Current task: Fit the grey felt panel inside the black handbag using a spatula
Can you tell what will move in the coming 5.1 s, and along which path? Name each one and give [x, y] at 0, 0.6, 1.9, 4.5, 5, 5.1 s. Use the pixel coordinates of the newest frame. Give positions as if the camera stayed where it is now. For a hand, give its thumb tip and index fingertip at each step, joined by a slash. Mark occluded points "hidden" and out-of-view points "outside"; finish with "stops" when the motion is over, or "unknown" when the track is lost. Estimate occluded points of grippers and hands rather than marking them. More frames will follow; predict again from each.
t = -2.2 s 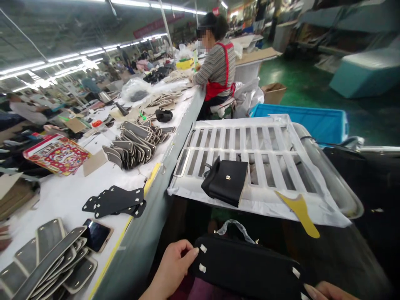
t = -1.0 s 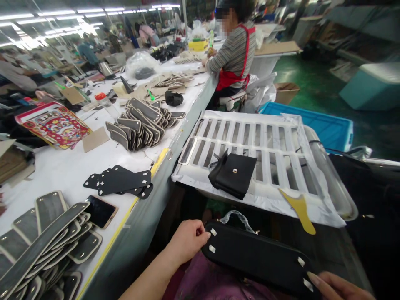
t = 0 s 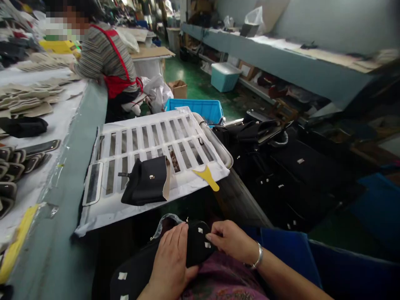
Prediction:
black handbag with studded base: [159, 262] [163, 264] [150, 271] [172, 257] [170, 255] [165, 250]
left hand: [190, 259]/[188, 228] [195, 268]/[184, 227] [89, 278]/[96, 271] [182, 276]/[175, 232] [195, 266]/[184, 222] [196, 275]/[179, 222]
right hand: [208, 236]/[213, 243] [209, 234]/[213, 230] [152, 250]/[147, 225] [182, 242]/[183, 230] unknown

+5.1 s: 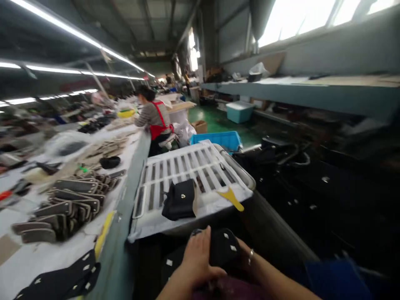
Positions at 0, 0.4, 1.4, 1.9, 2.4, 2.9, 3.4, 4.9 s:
black handbag with studded base: [201, 254] [200, 265] [220, 252] [218, 253] [192, 249] [142, 266] [126, 265] outside
slotted wooden bag mold: hidden hidden hidden hidden [228, 259] [219, 251] stops
left hand: [229, 281]/[211, 233] [228, 277]/[226, 243] [210, 269]/[213, 241] [210, 269]/[199, 229] [182, 266]/[153, 228] [128, 279]/[122, 257] [104, 271]/[111, 255] outside

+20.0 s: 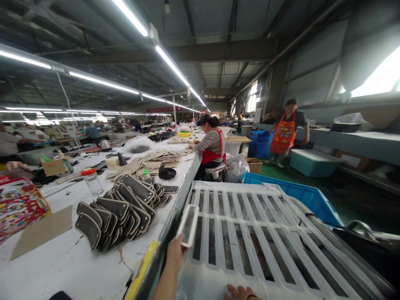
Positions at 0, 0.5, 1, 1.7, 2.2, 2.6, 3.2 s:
grey felt panel with cream border and black divider: [188, 225] [199, 222] [214, 218] hidden hidden hidden hidden

